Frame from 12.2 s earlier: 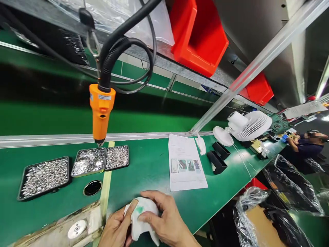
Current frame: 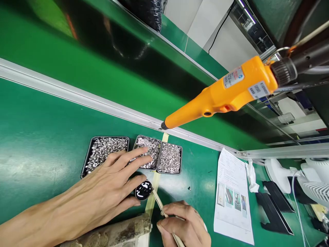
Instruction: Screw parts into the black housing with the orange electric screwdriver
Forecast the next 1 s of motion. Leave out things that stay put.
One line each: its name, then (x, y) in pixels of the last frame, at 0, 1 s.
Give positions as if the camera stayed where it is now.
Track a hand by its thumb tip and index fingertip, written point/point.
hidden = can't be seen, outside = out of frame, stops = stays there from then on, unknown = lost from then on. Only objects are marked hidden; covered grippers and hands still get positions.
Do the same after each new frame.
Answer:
left hand: (137, 189)/(144, 182) (145, 195)/(145, 184)

